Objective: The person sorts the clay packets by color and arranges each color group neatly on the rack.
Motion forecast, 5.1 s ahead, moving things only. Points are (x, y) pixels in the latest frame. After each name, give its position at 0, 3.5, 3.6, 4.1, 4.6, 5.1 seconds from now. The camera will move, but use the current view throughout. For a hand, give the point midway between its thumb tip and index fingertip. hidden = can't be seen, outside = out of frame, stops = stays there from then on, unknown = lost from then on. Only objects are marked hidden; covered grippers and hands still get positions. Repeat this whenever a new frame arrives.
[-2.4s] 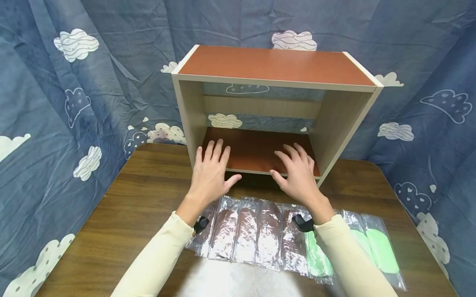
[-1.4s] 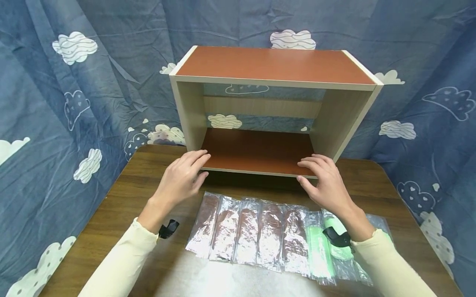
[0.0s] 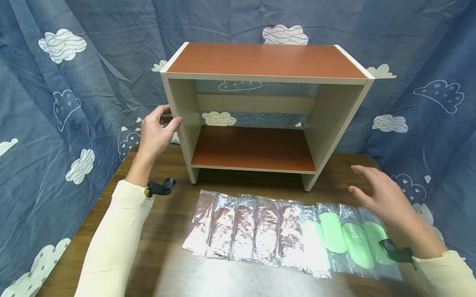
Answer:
green clay packet: (379, 243) hidden (386, 226) (376, 217) (361, 216) (343, 217)

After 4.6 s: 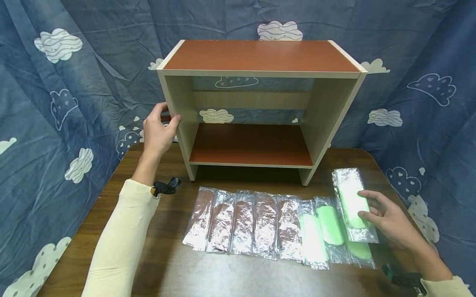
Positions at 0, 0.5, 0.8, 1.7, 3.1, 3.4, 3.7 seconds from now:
green clay packet: (355, 205) (337, 203) (323, 198) (261, 177) (200, 137) (194, 120) (186, 91)
right hand: (362, 200) (346, 200) (331, 195) (271, 178) (213, 138) (208, 121) (201, 97)

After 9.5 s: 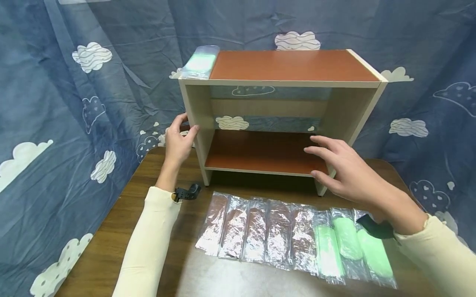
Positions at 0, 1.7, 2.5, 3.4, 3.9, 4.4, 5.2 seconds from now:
green clay packet: (375, 252) hidden (376, 239) (375, 235) (375, 222) (352, 216) (275, 197)

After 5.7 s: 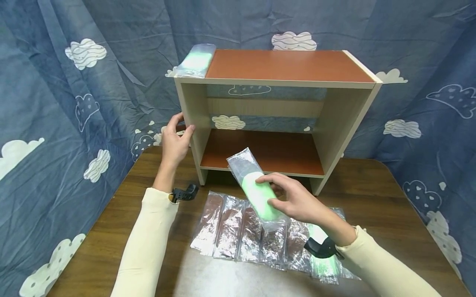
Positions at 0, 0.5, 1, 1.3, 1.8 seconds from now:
green clay packet: (258, 191) (250, 181) (245, 146) (242, 115) (237, 59)
right hand: (268, 191) (261, 182) (258, 150) (255, 118) (250, 58)

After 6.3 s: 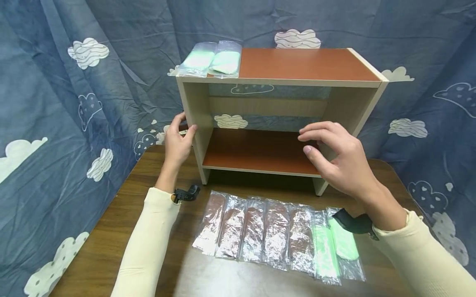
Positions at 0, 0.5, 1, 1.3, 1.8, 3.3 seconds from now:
green clay packet: (344, 243) (344, 243) (344, 241) (343, 240) (343, 237) (346, 231)
right hand: (310, 144) (333, 190) (352, 223) stops

